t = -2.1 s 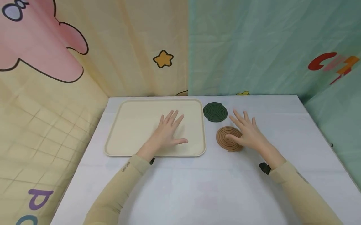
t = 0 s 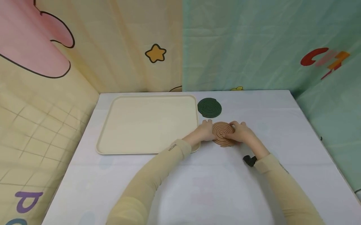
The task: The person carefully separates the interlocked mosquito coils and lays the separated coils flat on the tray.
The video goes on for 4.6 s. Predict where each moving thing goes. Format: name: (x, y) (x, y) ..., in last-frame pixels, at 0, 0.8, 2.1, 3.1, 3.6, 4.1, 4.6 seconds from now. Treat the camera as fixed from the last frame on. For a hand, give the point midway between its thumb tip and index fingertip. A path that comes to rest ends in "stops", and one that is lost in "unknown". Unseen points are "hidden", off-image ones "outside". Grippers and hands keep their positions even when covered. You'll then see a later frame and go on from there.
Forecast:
brown spiral mosquito coil: (224, 133) (223, 134) (211, 120) (191, 124) (187, 120) (185, 124) (188, 130)
brown spiral mosquito coil: (224, 133) (223, 134) (211, 120) (192, 124) (188, 120) (187, 124) (190, 130)
left hand: (214, 129) (213, 131) (206, 115) (190, 119) (183, 115) (184, 119) (188, 124)
right hand: (227, 130) (228, 128) (213, 113) (202, 116) (199, 120) (198, 122) (197, 125)

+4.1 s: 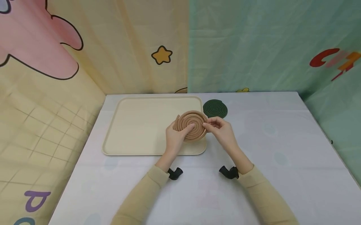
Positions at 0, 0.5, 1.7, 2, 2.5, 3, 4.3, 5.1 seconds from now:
brown spiral mosquito coil: (191, 126) (194, 132) (192, 134) (192, 135) (187, 128) (185, 127) (187, 142) (187, 135)
brown spiral mosquito coil: (193, 126) (196, 131) (193, 134) (194, 135) (189, 128) (188, 127) (188, 142) (188, 136)
left hand: (190, 121) (193, 125) (192, 134) (193, 135) (188, 124) (185, 121) (187, 130) (180, 126)
right hand: (204, 124) (202, 127) (196, 128) (194, 129) (196, 125) (195, 130) (196, 140) (196, 133)

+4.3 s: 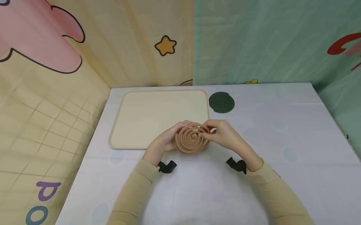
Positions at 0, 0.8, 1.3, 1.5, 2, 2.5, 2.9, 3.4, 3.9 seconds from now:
left hand: (191, 125) (185, 120) (192, 128) (193, 128) (185, 123) (186, 124) (191, 127) (189, 123) (188, 121)

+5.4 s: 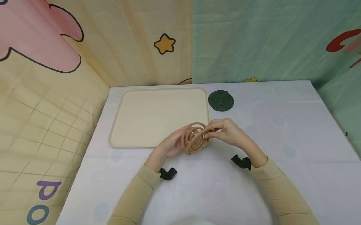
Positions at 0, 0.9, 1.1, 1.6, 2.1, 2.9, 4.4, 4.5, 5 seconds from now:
brown spiral mosquito coil: (195, 136) (192, 134) (191, 132) (192, 132) (192, 131) stops
left hand: (192, 127) (184, 123) (184, 121) (191, 130) (190, 131) (190, 129) (191, 125) stops

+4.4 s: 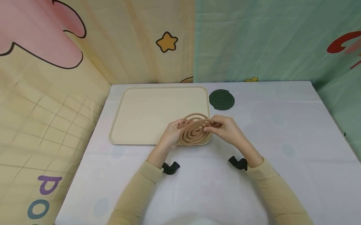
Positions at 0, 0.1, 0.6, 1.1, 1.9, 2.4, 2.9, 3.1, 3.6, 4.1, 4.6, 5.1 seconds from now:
brown spiral mosquito coil: (195, 127) (194, 127) (195, 127) (194, 123) (188, 122) (188, 122) (193, 133) (192, 132) (191, 129) (191, 133) (188, 131) (183, 129)
brown spiral mosquito coil: (196, 132) (196, 132) (196, 131) (201, 127) (205, 133) (206, 131) (214, 130) (213, 130) (213, 126) (213, 129) (216, 129) (217, 122)
left hand: (192, 123) (190, 124) (189, 124) (193, 120) (184, 117) (185, 119) (192, 124) (190, 125) (187, 121) (181, 125) (176, 125) (170, 123)
right hand: (205, 129) (204, 129) (206, 130) (205, 122) (207, 122) (208, 120) (211, 116) (212, 116) (218, 111) (225, 116) (232, 118) (229, 115)

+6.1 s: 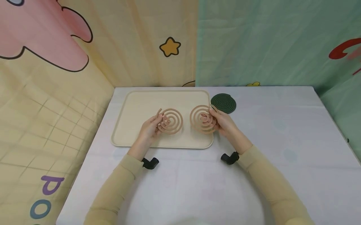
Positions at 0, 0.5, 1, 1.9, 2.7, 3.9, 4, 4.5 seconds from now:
brown spiral mosquito coil: (170, 121) (166, 129) (164, 129) (165, 128) (164, 129) stops
brown spiral mosquito coil: (204, 119) (198, 126) (197, 128) (194, 128) (193, 129) (197, 131) stops
left hand: (161, 115) (160, 121) (158, 119) (162, 130) (162, 130) (209, 99) (212, 99) (215, 103)
right hand: (208, 109) (198, 116) (195, 119) (198, 115) (197, 129) (232, 98) (232, 99) (232, 103)

